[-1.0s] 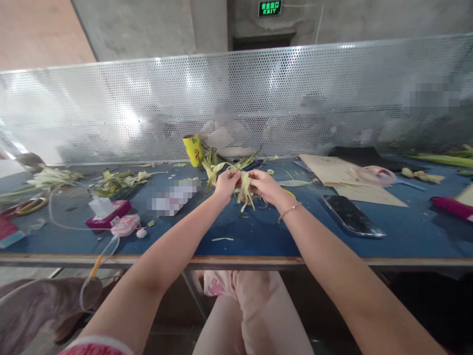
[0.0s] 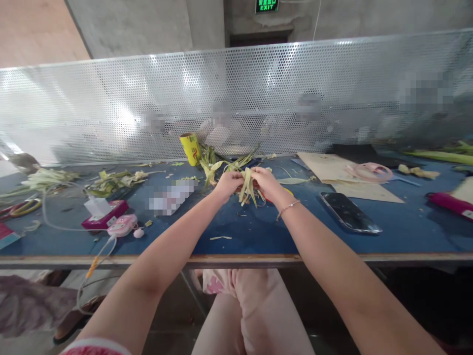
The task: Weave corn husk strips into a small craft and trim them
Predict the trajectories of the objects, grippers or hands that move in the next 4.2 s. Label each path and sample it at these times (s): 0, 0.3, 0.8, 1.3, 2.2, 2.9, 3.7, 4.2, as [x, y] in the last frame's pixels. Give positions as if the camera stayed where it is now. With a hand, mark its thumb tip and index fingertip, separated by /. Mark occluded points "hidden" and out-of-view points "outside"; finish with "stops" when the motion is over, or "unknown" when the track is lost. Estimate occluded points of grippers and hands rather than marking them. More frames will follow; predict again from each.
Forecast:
left hand: [250, 181]/[250, 180] [248, 180]/[250, 179] [247, 175]/[244, 175] [247, 175]/[244, 176] [242, 171]/[242, 175] stops
right hand: [244, 172]/[247, 175] [253, 164]/[250, 173] [241, 177]/[244, 172] [243, 171]/[246, 172] [242, 173]/[243, 172] [247, 166]/[248, 173] [244, 176]/[246, 173] [243, 174]/[245, 172]

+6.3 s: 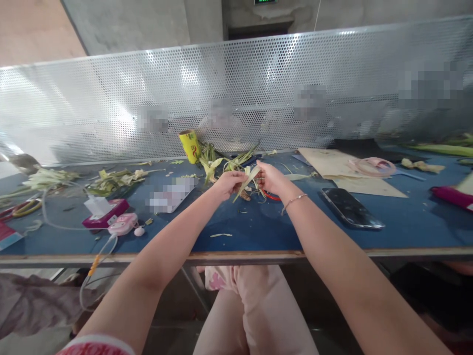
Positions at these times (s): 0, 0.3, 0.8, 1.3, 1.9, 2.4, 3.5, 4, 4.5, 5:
left hand: [250, 178]/[246, 177] [244, 174]/[242, 173] [242, 174]/[239, 170] [246, 173]/[240, 173] [243, 171]/[242, 172] [243, 169]/[240, 172] [242, 171]/[239, 171] [242, 170]/[240, 171] [246, 173]/[242, 173] [246, 168]/[243, 173]
right hand: [256, 157]/[258, 172] [242, 173]/[248, 174] [245, 169]/[250, 170] stops

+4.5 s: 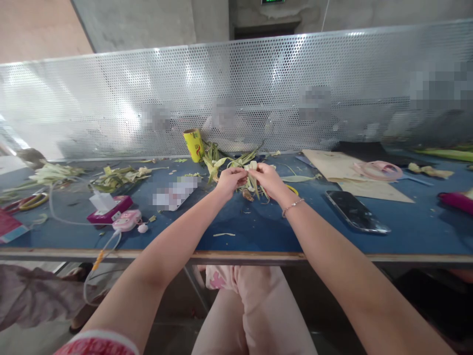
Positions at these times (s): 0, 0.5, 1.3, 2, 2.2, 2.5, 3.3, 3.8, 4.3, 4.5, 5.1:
pale green woven corn husk craft: [251, 177] [250, 176] [244, 172] [248, 174] [249, 176] [247, 176] [247, 175] [245, 176] [244, 180] [241, 179] [245, 176]
left hand: [249, 172]/[246, 173] [249, 167]/[247, 173] [243, 165]/[243, 168] [250, 172]/[244, 172] [248, 171]/[244, 172] stops

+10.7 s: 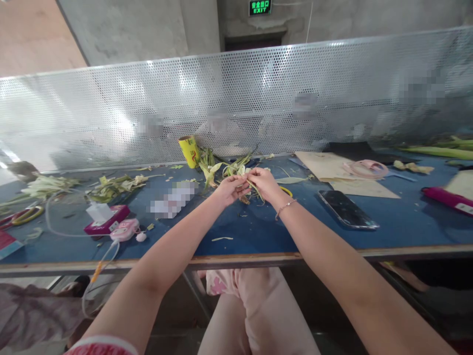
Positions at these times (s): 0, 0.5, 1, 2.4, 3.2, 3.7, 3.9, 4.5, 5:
left hand: [248, 178]/[242, 179] [242, 175]/[236, 177] [243, 176]/[236, 177] [242, 176]/[242, 179] [237, 178]/[238, 179] [228, 176]/[228, 181] [229, 176]/[228, 181] [234, 178]/[235, 178] [230, 173]/[234, 173]
right hand: [243, 175]/[248, 177] [242, 174]/[240, 171] [239, 182]/[243, 180] [245, 179]/[246, 183] [246, 179]/[246, 184] [264, 163]/[261, 164] [270, 155]/[267, 154] [247, 173]/[243, 173] [248, 180]/[241, 183]

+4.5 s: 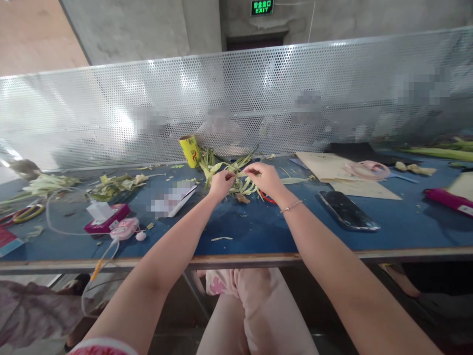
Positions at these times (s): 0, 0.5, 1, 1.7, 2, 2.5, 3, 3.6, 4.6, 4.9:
left hand: [234, 178]/[235, 178] [230, 173]/[234, 173] [238, 176]/[239, 175] [246, 179]/[245, 180] [242, 176]/[238, 172] [241, 174]/[238, 174] [244, 173]/[241, 180] [247, 174]/[241, 174] [241, 171]/[239, 170] [239, 168]/[237, 170]
right hand: [248, 173]/[243, 173] [249, 180]/[242, 182] [246, 176]/[242, 178] [249, 172]/[244, 174] [250, 174]/[243, 176] [252, 175]/[243, 172] [247, 177]/[239, 174] [247, 176]/[245, 178] [248, 173]/[250, 174] [250, 176]/[251, 176]

